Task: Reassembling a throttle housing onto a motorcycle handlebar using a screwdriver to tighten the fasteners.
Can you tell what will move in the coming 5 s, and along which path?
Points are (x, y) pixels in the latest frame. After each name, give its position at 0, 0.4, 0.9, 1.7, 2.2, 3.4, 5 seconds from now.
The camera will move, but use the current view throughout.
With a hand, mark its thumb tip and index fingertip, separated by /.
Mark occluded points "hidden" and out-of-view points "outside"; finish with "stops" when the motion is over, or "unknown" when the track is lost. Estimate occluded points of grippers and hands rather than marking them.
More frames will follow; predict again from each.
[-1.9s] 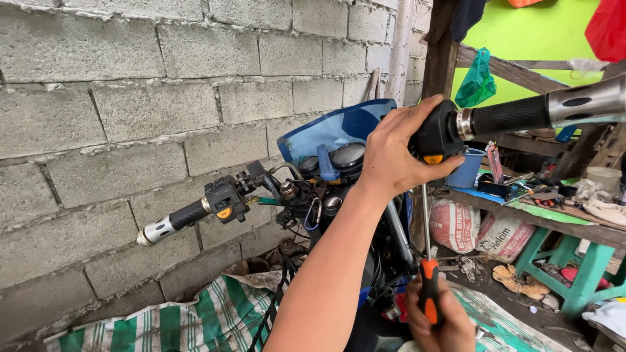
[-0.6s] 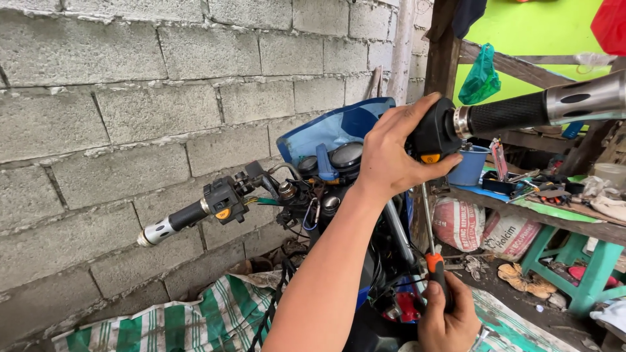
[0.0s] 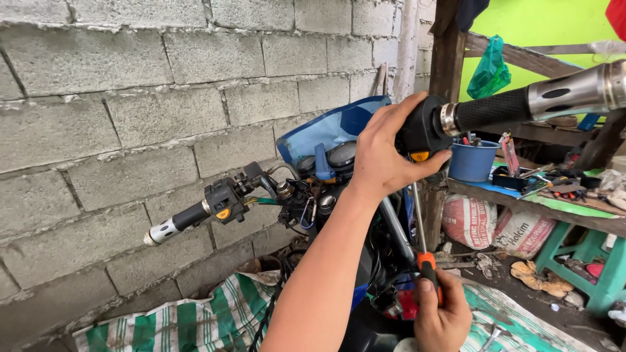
orange and black screwdriver: (424, 254) (418, 255) (395, 255) (414, 249) (414, 245) (408, 246) (427, 249)
black throttle housing with yellow button: (424, 128) (425, 129) (438, 130) (439, 136) (444, 135) (436, 136) hidden
left hand: (446, 153)/(424, 96) (443, 155)/(425, 96) (446, 153)/(444, 95) (432, 168)/(452, 99) (431, 157)/(461, 108) (427, 160)/(451, 108) unknown
right hand: (430, 282)/(432, 274) (428, 291)/(413, 270) (408, 282)/(397, 265) (428, 276)/(422, 258) (426, 269)/(422, 251) (421, 271)/(418, 253) (422, 270)/(432, 250)

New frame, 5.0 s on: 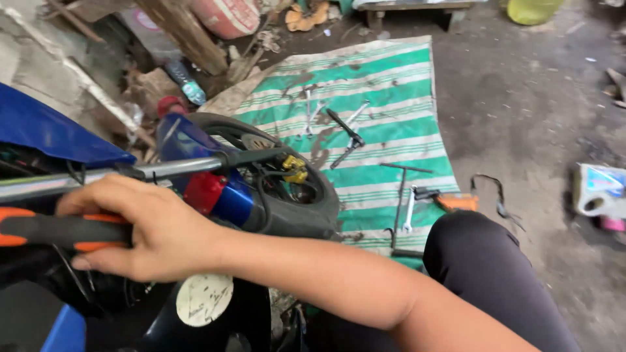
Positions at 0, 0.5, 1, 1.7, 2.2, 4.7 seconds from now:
orange and black screwdriver: (44, 230) (54, 235) outside (57, 283) (56, 320) outside
right hand: (77, 266)/(64, 214) (82, 271)/(63, 223) (82, 304)/(70, 283) (132, 268)/(85, 268) (136, 301)/(81, 311) (143, 341)/outside

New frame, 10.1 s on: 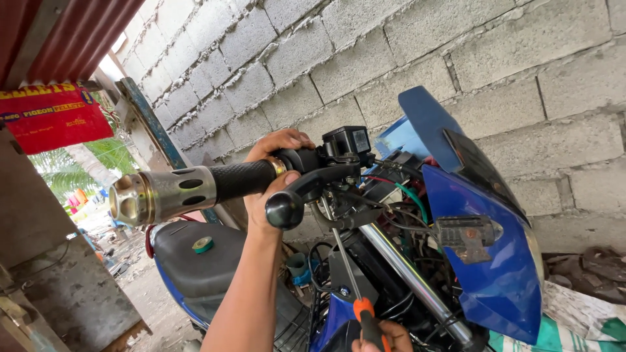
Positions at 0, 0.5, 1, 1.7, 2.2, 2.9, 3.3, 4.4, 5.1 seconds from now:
orange and black screwdriver: (358, 295) (355, 295) (359, 294) (357, 292) (355, 290) (367, 288) (368, 287) (364, 289) (374, 287)
black throttle housing with yellow button: (301, 166) (301, 166) (305, 164) (303, 166) (302, 165) (294, 174) (288, 172) (288, 173) (292, 175)
left hand: (295, 173)/(295, 150) (296, 172)/(297, 150) (292, 175)/(299, 150) (259, 191)/(300, 150) (252, 195)/(298, 152) stops
right hand: (382, 324)/(376, 319) (380, 324)/(385, 332) (376, 337)/(383, 311) unknown

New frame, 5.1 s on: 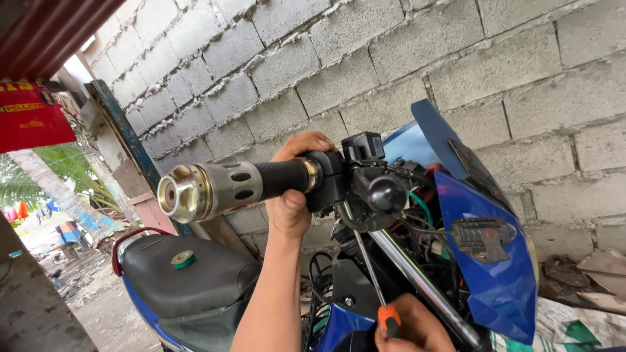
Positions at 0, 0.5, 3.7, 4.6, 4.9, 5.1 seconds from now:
orange and black screwdriver: (380, 298) (376, 298) hidden (380, 294) (394, 288) (401, 290)
left hand: (293, 198)/(325, 153) (299, 197)/(325, 153) (306, 198)/(314, 154) (282, 202)/(319, 154) (272, 208)/(321, 151) (275, 196)/(317, 159)
right hand: (391, 329)/(382, 317) (403, 321)/(373, 316) unknown

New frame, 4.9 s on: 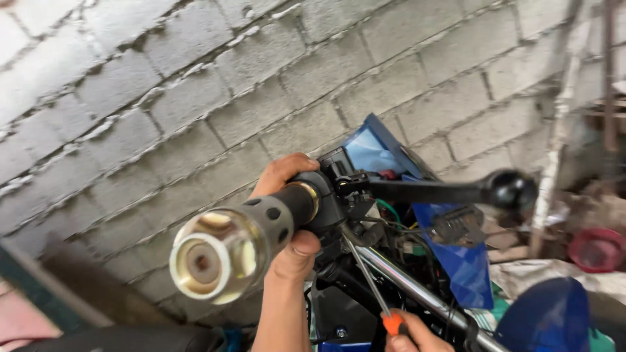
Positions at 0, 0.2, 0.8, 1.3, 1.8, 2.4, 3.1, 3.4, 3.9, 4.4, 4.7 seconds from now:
orange and black screwdriver: (381, 303) (392, 302) (394, 298) (432, 308) (421, 325) (426, 320) (434, 321) (415, 319) (415, 325) (428, 311) (395, 314)
black throttle housing with yellow button: (323, 200) (323, 201) (310, 203) (315, 200) (335, 188) stops
left hand: (306, 250)/(318, 172) (295, 235)/(317, 182) (232, 233)/(315, 164) (303, 261)/(290, 164) (312, 237)/(288, 175) (326, 235)/(344, 221) (325, 229)/(343, 221) (322, 252)/(293, 183) (337, 222)/(301, 162) stops
right hand: (402, 328)/(387, 317) (404, 322)/(392, 325) (397, 311)/(384, 318) (415, 346)/(418, 322) outside/(413, 336) (408, 351)/(415, 330) outside/(439, 342) outside/(417, 332) (420, 346)/(406, 334) (424, 350)/(438, 338) outside/(396, 324)

